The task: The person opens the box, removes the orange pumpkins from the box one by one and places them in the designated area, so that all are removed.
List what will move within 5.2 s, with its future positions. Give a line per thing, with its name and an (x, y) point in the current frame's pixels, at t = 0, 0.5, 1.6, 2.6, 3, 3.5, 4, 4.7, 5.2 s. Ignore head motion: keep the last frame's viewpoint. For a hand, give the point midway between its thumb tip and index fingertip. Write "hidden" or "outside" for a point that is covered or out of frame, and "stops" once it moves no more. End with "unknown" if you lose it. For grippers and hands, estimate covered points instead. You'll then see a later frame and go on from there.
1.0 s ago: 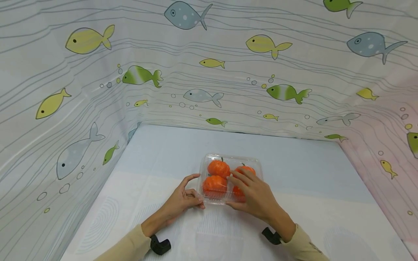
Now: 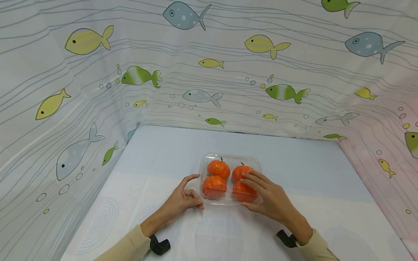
clear plastic clamshell box: (230, 180) (230, 180) (230, 179) (231, 178) (232, 178) (231, 177) (231, 175) (231, 171) (231, 168)
right hand: (238, 194) (242, 195) (245, 192) (250, 184) (255, 175) (264, 166) (269, 161) (271, 149) (268, 142)

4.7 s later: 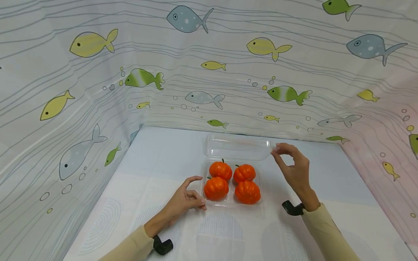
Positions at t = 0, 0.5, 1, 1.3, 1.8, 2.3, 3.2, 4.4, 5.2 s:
right hand: (273, 151) (270, 143) (268, 141) (266, 139) (262, 138) (256, 145) (253, 151) (254, 157) (258, 176)

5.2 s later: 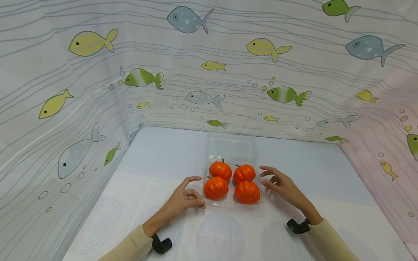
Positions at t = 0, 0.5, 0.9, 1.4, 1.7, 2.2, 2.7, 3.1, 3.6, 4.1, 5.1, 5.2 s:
small orange pumpkin: (216, 188) (216, 188) (216, 188) (216, 188) (216, 188) (216, 188) (219, 191) (220, 192) (223, 192) (224, 191) (208, 173) (205, 172)
left hand: (198, 190) (198, 190) (199, 190) (199, 185) (204, 174) (215, 172) (220, 190) (223, 192) (225, 192) (225, 194) (207, 172) (204, 171)
right hand: (258, 176) (259, 186) (259, 190) stops

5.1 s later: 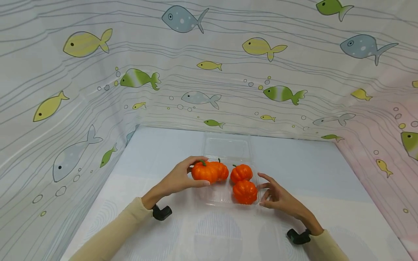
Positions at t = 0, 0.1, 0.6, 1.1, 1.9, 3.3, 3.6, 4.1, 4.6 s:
small orange pumpkin: (205, 173) (202, 173) (189, 169) (179, 166) (166, 161) (150, 156) stops
left hand: (205, 173) (201, 171) (187, 169) (176, 166) (163, 160) (146, 155) (145, 155) (143, 151) (156, 146)

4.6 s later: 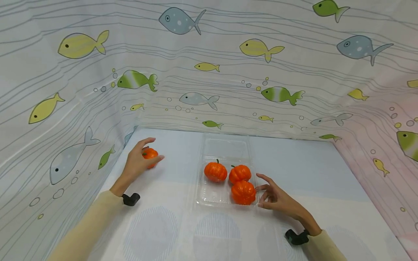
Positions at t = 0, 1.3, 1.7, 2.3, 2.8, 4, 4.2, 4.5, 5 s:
small orange pumpkin: (244, 193) (244, 193) (244, 193) (244, 193) (245, 195) (247, 195) (247, 194) (246, 190) (240, 182)
left hand: (154, 148) (218, 174) (228, 183) (240, 191) (243, 192) (243, 192) (243, 192) (242, 188) (238, 181)

